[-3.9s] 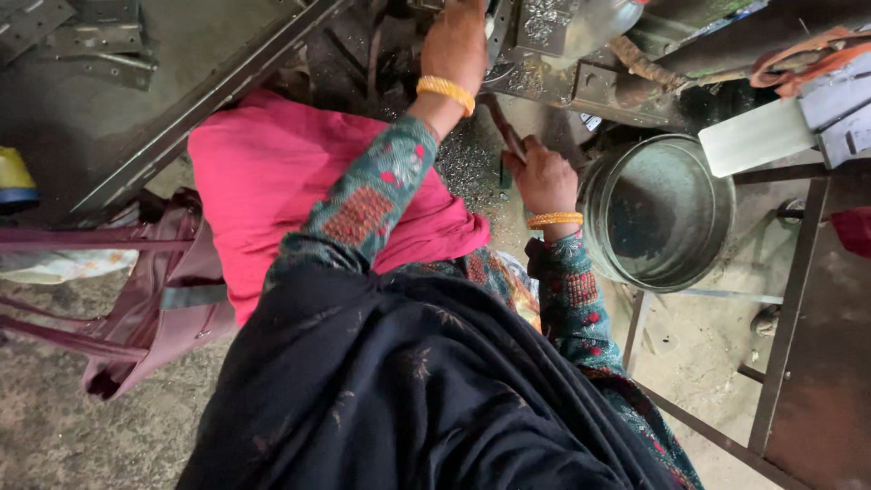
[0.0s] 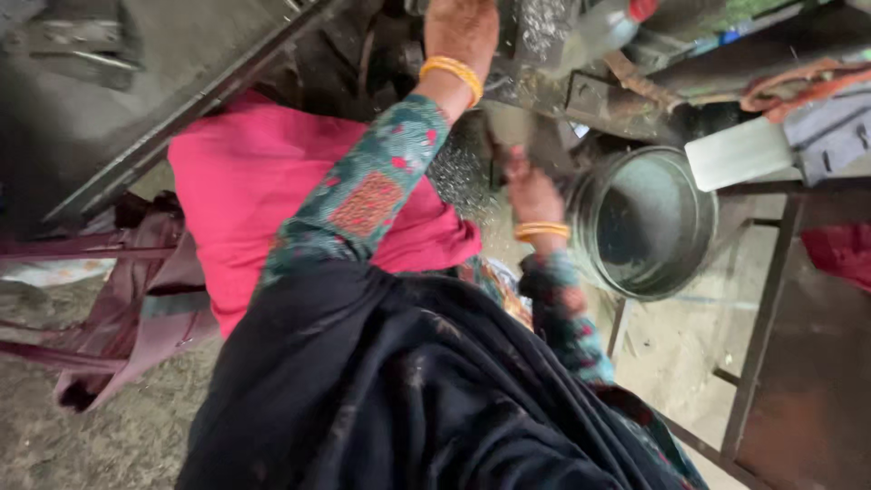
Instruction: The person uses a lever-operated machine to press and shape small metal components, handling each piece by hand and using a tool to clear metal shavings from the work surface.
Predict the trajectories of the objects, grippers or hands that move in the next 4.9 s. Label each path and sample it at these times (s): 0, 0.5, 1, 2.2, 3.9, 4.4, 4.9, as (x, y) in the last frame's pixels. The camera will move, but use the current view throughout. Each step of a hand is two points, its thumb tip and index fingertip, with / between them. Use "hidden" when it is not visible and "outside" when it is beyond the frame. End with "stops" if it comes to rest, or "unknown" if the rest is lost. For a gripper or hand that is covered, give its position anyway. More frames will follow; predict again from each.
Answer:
curved metal lever handle: (499, 143) (510, 130) (509, 151) (516, 127) (508, 133) stops
right hand: (518, 155)/(527, 177) (525, 156)/(534, 139) (552, 136)/(556, 129) (554, 106)/(564, 102) (523, 152)/(530, 174) (565, 123)/(570, 116) (567, 99)/(570, 101)

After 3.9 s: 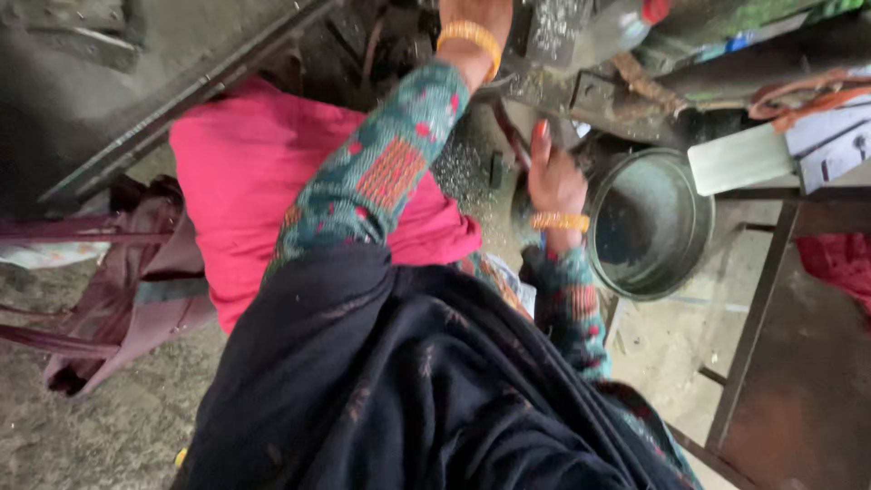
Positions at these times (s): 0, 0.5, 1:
right hand: (526, 153)/(531, 175) (574, 127)/(578, 120) (578, 102)/(579, 104)

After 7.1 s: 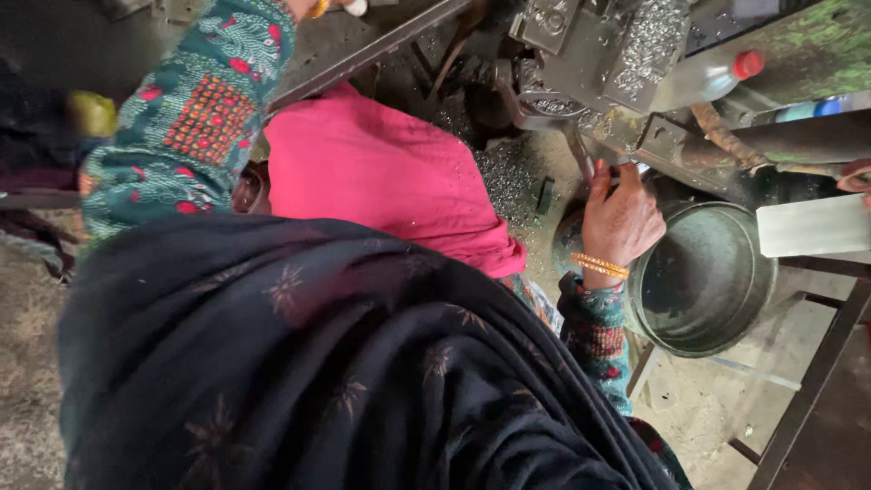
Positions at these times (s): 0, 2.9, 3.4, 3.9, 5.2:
curved metal lever handle: (581, 155) (580, 128) (579, 137) (582, 167) (559, 190)
right hand: (601, 162)/(619, 170) (621, 129)/(644, 135) (614, 135)/(639, 142) (581, 191)/(604, 192) (554, 208)/(570, 217)

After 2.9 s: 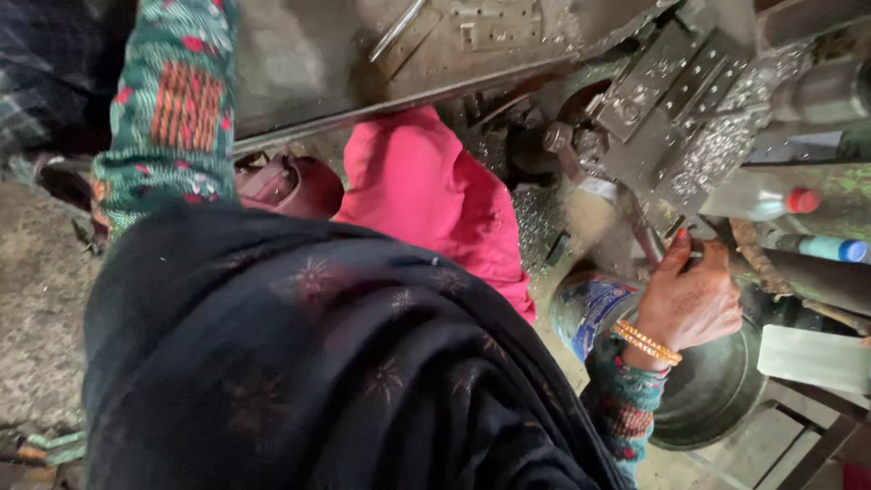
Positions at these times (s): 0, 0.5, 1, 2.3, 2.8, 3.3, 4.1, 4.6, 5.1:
curved metal lever handle: (638, 223) (635, 232) (626, 256) (590, 263) (604, 248) (621, 262) (629, 245) (614, 250) (588, 263)
right hand: (680, 238)/(700, 250) (672, 241)/(693, 254) (619, 279)/(641, 286) (582, 279)/(593, 291) (597, 279)/(608, 287) (635, 280)/(656, 283) (620, 266)/(640, 277) (608, 279)/(627, 286) (583, 278)/(591, 286)

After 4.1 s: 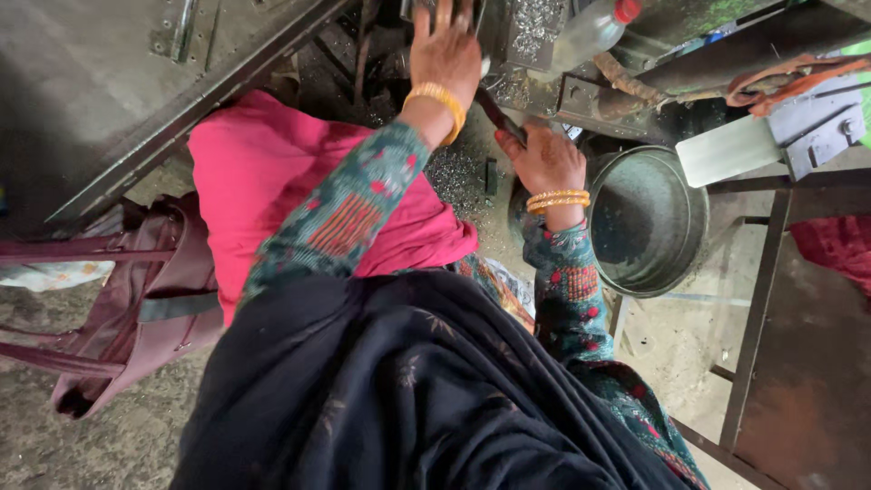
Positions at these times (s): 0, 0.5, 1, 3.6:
curved metal lever handle: (501, 120) (502, 136) (493, 162) (490, 159)
left hand: (468, 51)/(462, 41) (480, 39)/(476, 35) (472, 34)/(473, 30) outside
right hand: (501, 142)/(528, 144) (509, 164)/(530, 163) (493, 177)/(506, 182) (484, 173)/(503, 182)

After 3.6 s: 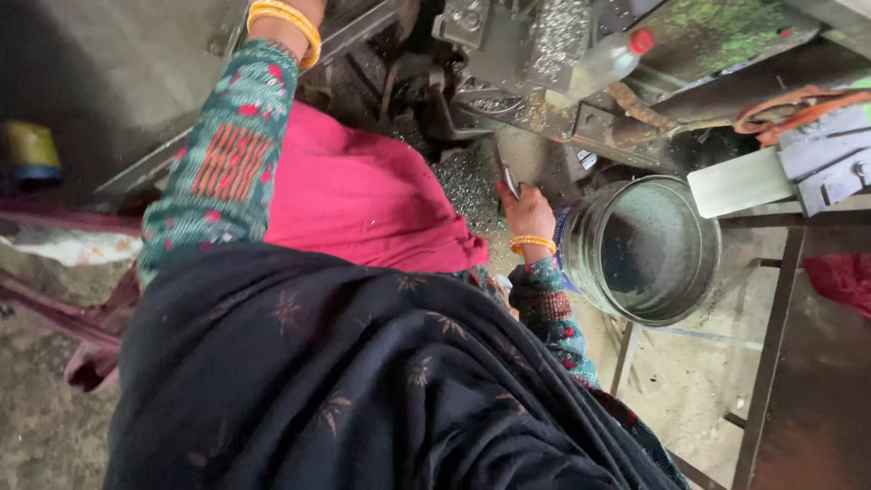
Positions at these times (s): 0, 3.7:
curved metal lever handle: (505, 171) (519, 151)
left hand: (369, 8)/(366, 12) (534, 44)/(531, 43)
right hand: (498, 184)/(516, 195) (544, 136)/(545, 144)

